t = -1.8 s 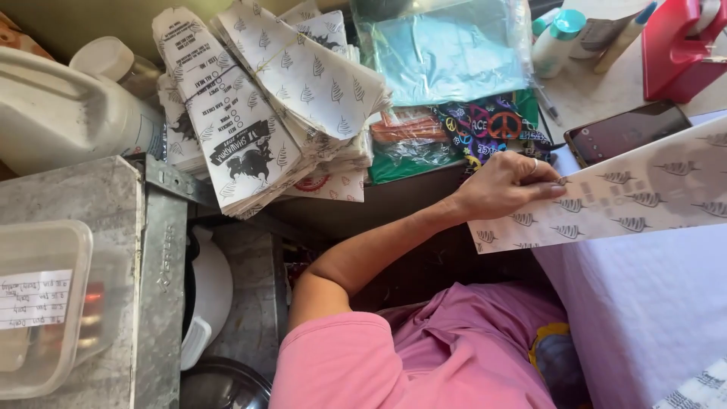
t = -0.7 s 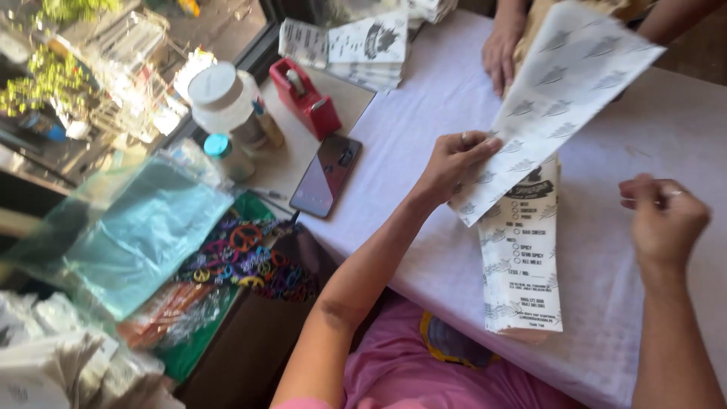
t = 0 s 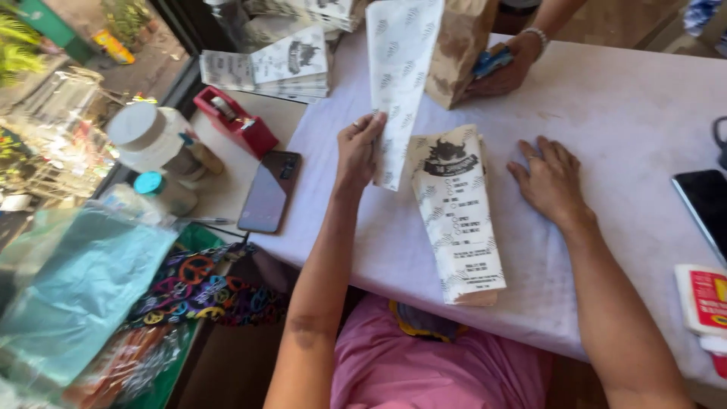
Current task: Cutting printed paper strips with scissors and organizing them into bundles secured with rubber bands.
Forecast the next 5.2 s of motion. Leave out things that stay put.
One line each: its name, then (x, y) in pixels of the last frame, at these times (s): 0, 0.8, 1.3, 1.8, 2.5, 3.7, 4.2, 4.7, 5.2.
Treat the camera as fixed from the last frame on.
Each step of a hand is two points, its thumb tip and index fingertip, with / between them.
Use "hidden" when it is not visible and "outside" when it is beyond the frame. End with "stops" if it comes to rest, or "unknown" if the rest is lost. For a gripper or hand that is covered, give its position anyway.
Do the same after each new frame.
white printed paper wrapper: (400, 80) (433, 89) (422, 101) (457, 156) (461, 170) (529, 136) (526, 136) (525, 136) (503, 152)
left hand: (385, 111)/(389, 116) (401, 125)/(402, 134) (397, 121)/(399, 130) (419, 169)/(419, 173) (423, 177)/(422, 179) (416, 149)/(417, 154) (415, 150)/(414, 154) (415, 149)/(414, 154) (418, 157)/(419, 134)
right hand: (511, 163)/(522, 141) (509, 162)/(520, 144) (508, 163)/(520, 144) (524, 163)/(529, 139) (520, 149)/(530, 152) (588, 129)/(605, 131) (588, 127)/(606, 132) (587, 127)/(602, 134) (569, 139)/(589, 141)

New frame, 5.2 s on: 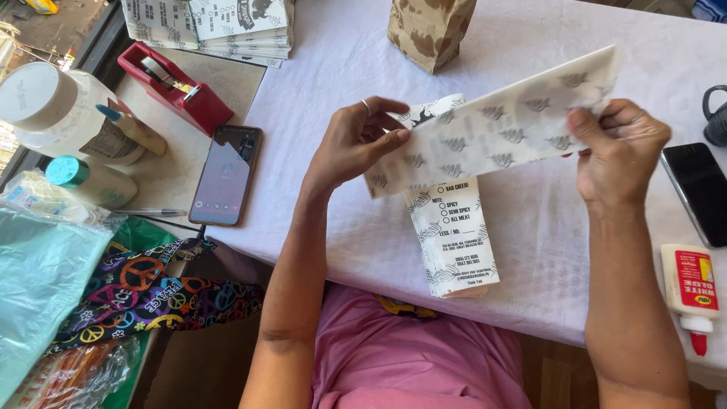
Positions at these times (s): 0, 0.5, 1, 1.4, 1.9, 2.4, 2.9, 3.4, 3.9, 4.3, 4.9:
white printed paper wrapper: (500, 127) (456, 157) (452, 139) (436, 99) (438, 102) (451, 118) (450, 128) (445, 117) (434, 108) (435, 104) (422, 129)
scissors with light blue handles: hidden hidden hidden hidden hidden hidden hidden hidden hidden (558, 64) (554, 102)
left hand: (404, 134)/(404, 107) (417, 157)/(421, 155) (413, 143)/(411, 152) (395, 116)/(393, 130) (397, 116)/(398, 127) (407, 127)/(405, 138) (409, 135)/(408, 145) (406, 128)/(400, 142) (394, 118)/(389, 138) (392, 119)/(395, 129) (397, 124)/(407, 128)
right hand: (571, 112)/(592, 113) (517, 143)/(532, 132) (550, 126)/(537, 105) (467, 183)/(473, 170) (466, 176)/(470, 165) (538, 122)/(546, 121) (546, 115)/(547, 119) (553, 112)/(552, 116) (666, 27)/(658, 36) (568, 42)/(598, 10) unknown

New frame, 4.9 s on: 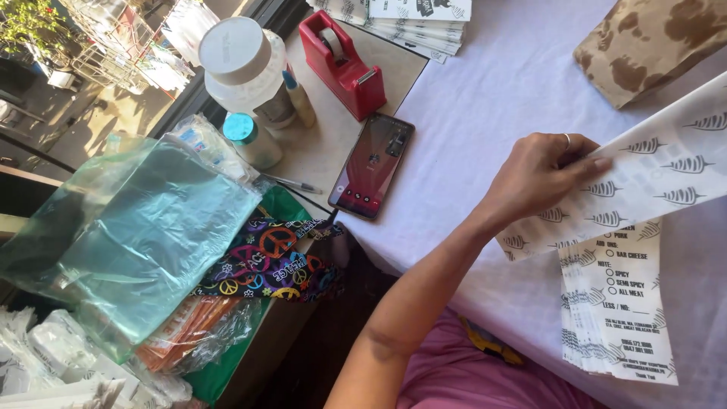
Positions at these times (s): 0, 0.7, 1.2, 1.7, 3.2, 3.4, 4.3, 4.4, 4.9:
white printed paper wrapper: (636, 176) (683, 190) (672, 219) (664, 232) (648, 234) (647, 233) (635, 236) (641, 241) (645, 246)
left hand: (607, 163)/(605, 166) (620, 187)/(596, 198) (632, 206)/(616, 211) (629, 219)/(616, 223) (615, 218)/(602, 221) (614, 217)/(599, 220) (602, 219)/(591, 220) (608, 226)/(597, 226) (617, 233)/(601, 234)

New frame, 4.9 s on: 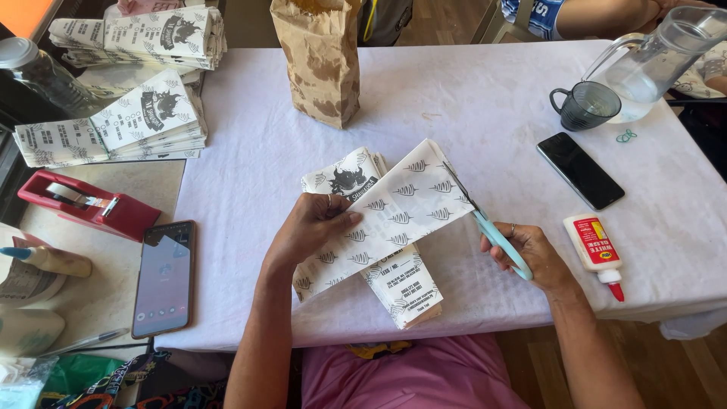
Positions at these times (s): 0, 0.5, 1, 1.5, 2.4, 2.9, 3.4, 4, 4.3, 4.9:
scissors with light blue handles: (486, 225) (485, 225) (488, 228) (487, 225) (485, 221) (485, 222) (485, 202) (492, 222) stops
right hand: (486, 248)/(485, 252) (483, 250)/(483, 254) (482, 246)/(480, 248) (479, 245)/(478, 248) (477, 243)/(477, 241) (474, 243)/(475, 242) (480, 226)/(481, 230) (488, 243)/(483, 242) (486, 243)/(480, 241) (482, 244)/(480, 241)

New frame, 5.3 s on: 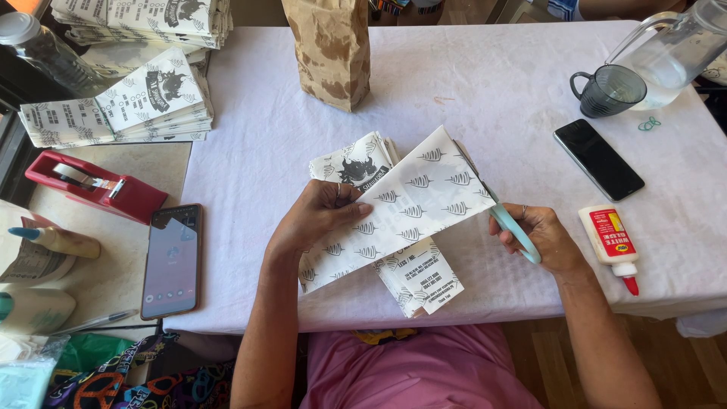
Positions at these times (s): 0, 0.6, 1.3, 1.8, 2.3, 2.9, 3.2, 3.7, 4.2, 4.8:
white printed paper wrapper: (398, 208) (400, 212) (398, 214) (397, 214) (397, 216) (398, 218) (361, 154) (322, 133) (356, 147) (382, 177)
scissors with light blue handles: (499, 209) (501, 209) (495, 208) (493, 208) (493, 208) (492, 197) (508, 135) (495, 106) (502, 110) (502, 110)
left hand: (372, 208)/(371, 213) (372, 212)/(371, 217) (371, 214)/(370, 219) (370, 215)/(370, 219) (371, 217)/(372, 220) (372, 217)/(373, 220) (337, 174)/(340, 184) (301, 157)/(306, 165) (326, 162)/(334, 159) (347, 232)/(326, 213)
right hand: (493, 234)/(491, 234) (494, 231)/(491, 230) (488, 233)/(486, 230) (487, 232)/(487, 231) (487, 231)/(486, 227) (486, 226)/(490, 225) (504, 168)/(515, 164) (497, 125)/(509, 116) (388, 196)/(390, 165) (433, 220)/(414, 200)

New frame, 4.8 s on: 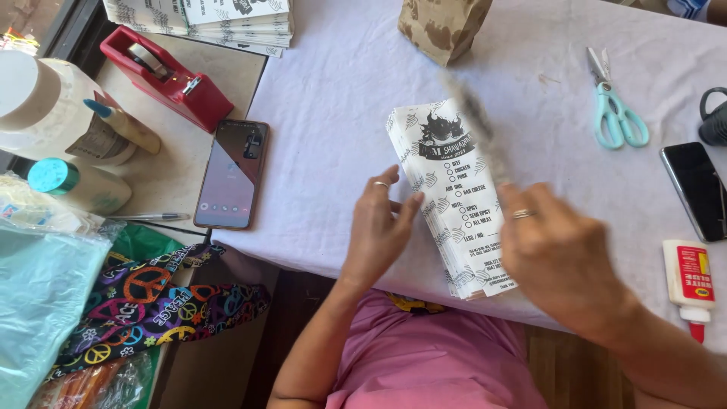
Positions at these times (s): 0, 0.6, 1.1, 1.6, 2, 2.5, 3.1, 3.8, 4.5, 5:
white printed paper wrapper: (483, 142) (475, 198) (476, 195) (473, 195) (468, 231) stops
stack of printed shawarma wrappers: (452, 199) (464, 200) (467, 197) (466, 196) (457, 230) stops
left hand: (419, 192)/(398, 166) (448, 205)/(407, 173) (449, 211)/(415, 174) (450, 214)/(409, 166) (499, 246)/(480, 183) (494, 248)/(482, 180) stops
right hand: (526, 204)/(513, 176) (475, 193)/(494, 220) (472, 193)/(477, 193) (476, 213)/(489, 185) (493, 242)/(504, 206) (491, 143)/(475, 116) (491, 132)/(483, 97) (441, 135)/(466, 77) (462, 147)/(485, 94) (541, 165)/(556, 152)

